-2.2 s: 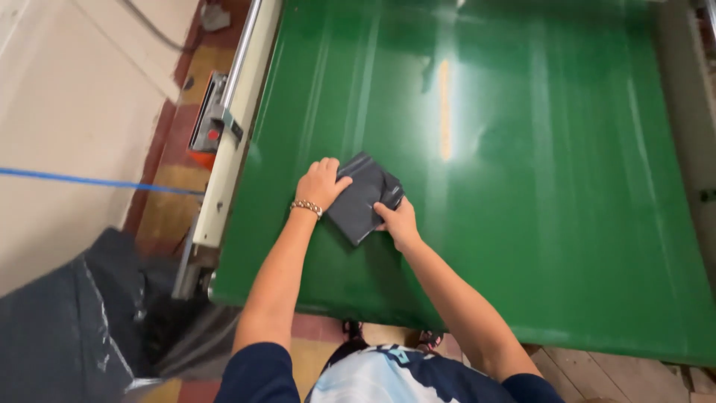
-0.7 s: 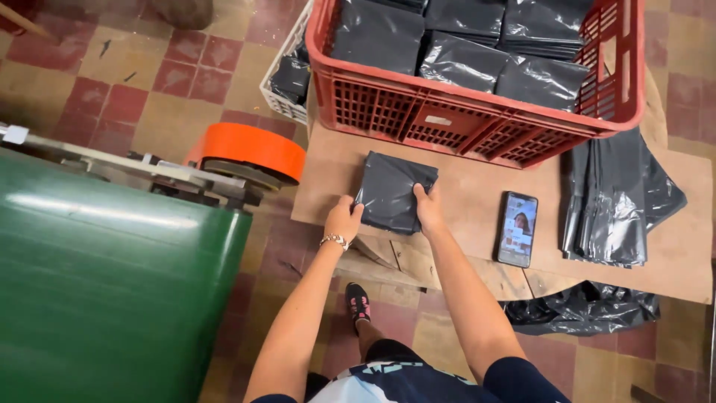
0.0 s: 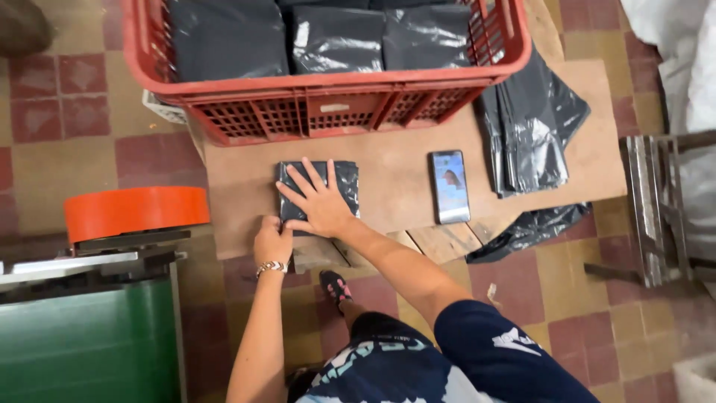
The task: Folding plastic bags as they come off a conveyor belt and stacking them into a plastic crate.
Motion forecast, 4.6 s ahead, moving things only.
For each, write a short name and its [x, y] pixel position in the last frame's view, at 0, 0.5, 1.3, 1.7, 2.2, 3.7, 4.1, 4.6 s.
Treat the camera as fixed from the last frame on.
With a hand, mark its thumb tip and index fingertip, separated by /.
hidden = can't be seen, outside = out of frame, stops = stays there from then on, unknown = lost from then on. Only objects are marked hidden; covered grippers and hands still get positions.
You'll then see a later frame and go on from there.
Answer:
folded black plastic bag: [319, 196] [318, 194] [274, 251] [274, 251] [274, 251] [274, 251] [274, 251] hidden
left hand: [292, 223]/[281, 226] [289, 226]/[282, 231] outside outside outside outside outside outside
right hand: [282, 229]/[276, 184] [284, 224]/[280, 185] [170, 373]/[164, 351] outside outside outside outside outside

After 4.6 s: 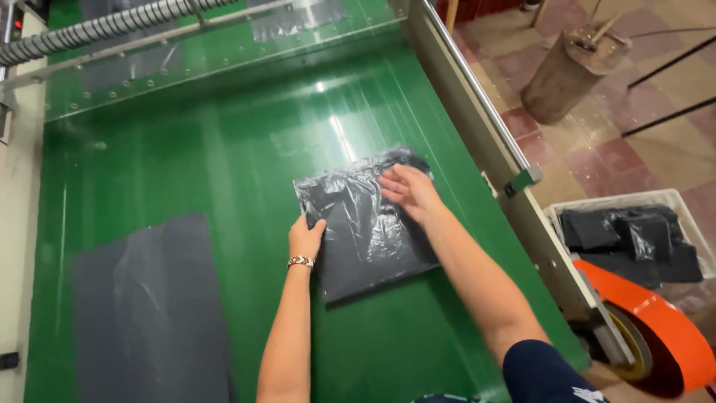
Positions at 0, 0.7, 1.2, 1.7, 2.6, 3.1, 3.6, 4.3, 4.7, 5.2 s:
black plastic bag: [369, 227] [383, 221] [380, 241] [382, 241] [412, 256] stops
black plastic bag: [151, 313] [151, 313] [151, 313] [151, 313] [151, 313] [151, 313] [136, 386] [135, 358] [178, 293] [183, 284]
left hand: [324, 220]/[317, 221] [356, 215]/[372, 217] [314, 246]/[311, 241] [373, 271]/[347, 236] [383, 249]/[374, 255] [387, 246]/[372, 241] outside [122, 370]/[159, 365] [95, 297]/[109, 297] [114, 281]/[72, 277]
right hand: [395, 165]/[395, 168] [396, 173]/[393, 160] [441, 248]/[433, 244] [384, 246]/[389, 209] [428, 272]/[419, 269] [453, 273]/[453, 271] outside outside [177, 234]/[193, 224] [202, 232]/[205, 202]

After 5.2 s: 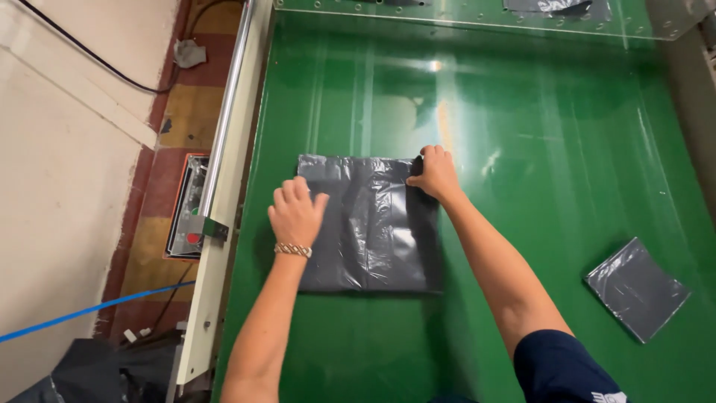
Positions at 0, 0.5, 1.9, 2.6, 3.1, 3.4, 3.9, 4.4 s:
black plastic bag: [369, 224] [367, 241] [373, 271] [392, 275] [557, 301] [610, 274] [588, 271] [696, 401]
left hand: [326, 198]/[299, 180] [288, 187]/[343, 204] [345, 332]/[337, 328] [384, 259]/[364, 250] [570, 294]/[553, 281] [633, 253]/[609, 246] [603, 255]/[586, 242] outside
right hand: [410, 182]/[424, 154] [412, 222]/[414, 215] [344, 335]/[333, 317] [410, 295]/[404, 296] [592, 326]/[621, 311] [656, 296]/[683, 284] [634, 295]/[676, 274] outside

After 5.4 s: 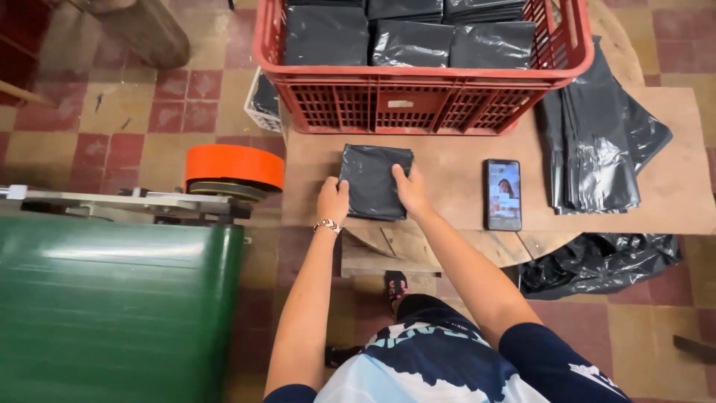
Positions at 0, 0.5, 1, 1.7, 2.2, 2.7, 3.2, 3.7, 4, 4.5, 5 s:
black plastic bag: [376, 181] [374, 169] [375, 173] [373, 192] [411, 44] [401, 40] [406, 35] hidden hidden hidden hidden
left hand: [343, 181]/[342, 185] [359, 180]/[337, 164] [359, 180]/[344, 165] [367, 178]/[339, 169] [377, 3]/[356, 4] [362, 53]/[357, 52] [343, 214]/[342, 198] [276, 396]/[261, 383] outside outside [130, 341]/[99, 331]
right hand: [395, 162]/[399, 158] [355, 167]/[348, 148] [353, 170]/[345, 149] [381, 193]/[394, 180] [431, 37]/[449, 19] [411, 41]/[421, 28] [414, 56]/[438, 39] [348, 162]/[337, 137] [214, 336]/[206, 317] [174, 333]/[172, 319] [193, 299]/[200, 270]

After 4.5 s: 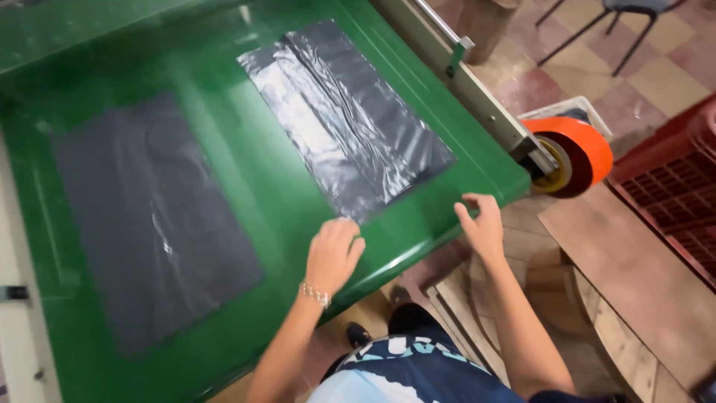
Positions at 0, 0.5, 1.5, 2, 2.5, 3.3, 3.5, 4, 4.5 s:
black plastic bag: [345, 118] [364, 156] [359, 105] [346, 118] [345, 118] [358, 115] [353, 124] [354, 123] [378, 144]
left hand: [361, 240]/[358, 232] [410, 179]/[400, 154] [345, 191]/[346, 190] [287, 100]/[280, 102] [331, 97]/[333, 103] [331, 135]/[315, 116] [355, 137]/[335, 117] [334, 164]/[331, 171] [338, 137]/[348, 155]
right hand: [458, 206]/[465, 197] [455, 200]/[483, 190] [427, 113]/[425, 109] [361, 58]/[371, 55] [355, 82]/[352, 74] [384, 129]/[372, 106] [348, 131]/[341, 107] [354, 169]/[334, 140] [399, 170]/[396, 177]

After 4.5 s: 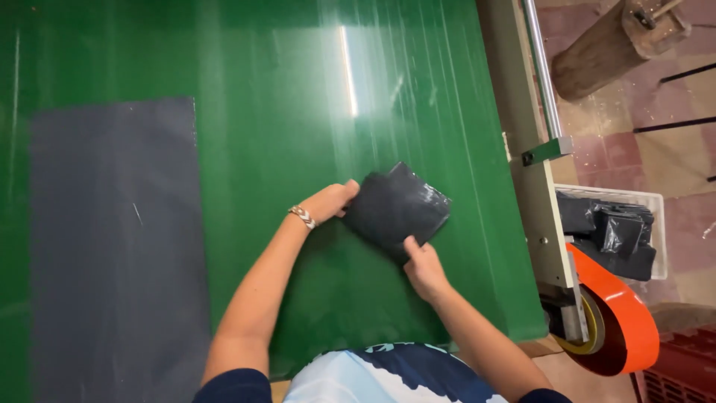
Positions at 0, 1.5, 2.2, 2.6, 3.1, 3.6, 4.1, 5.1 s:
black plastic bag: [117, 252] [134, 235] [186, 184] [188, 186] [161, 201] [151, 215] [169, 253] [183, 244]
left hand: [357, 183]/[362, 201] [39, 391]/[37, 387] [59, 129]/[59, 126] [44, 118]/[37, 116] outside/[68, 172] [71, 273]/[51, 250] [117, 335]/[113, 330] [122, 257]/[111, 250]
right hand: [410, 242]/[403, 246] [169, 367]/[155, 368] [172, 130]/[183, 115] [174, 124]/[190, 108] [148, 165]/[144, 158] [155, 246]/[147, 246] [98, 337]/[90, 323] [186, 277]/[197, 267]

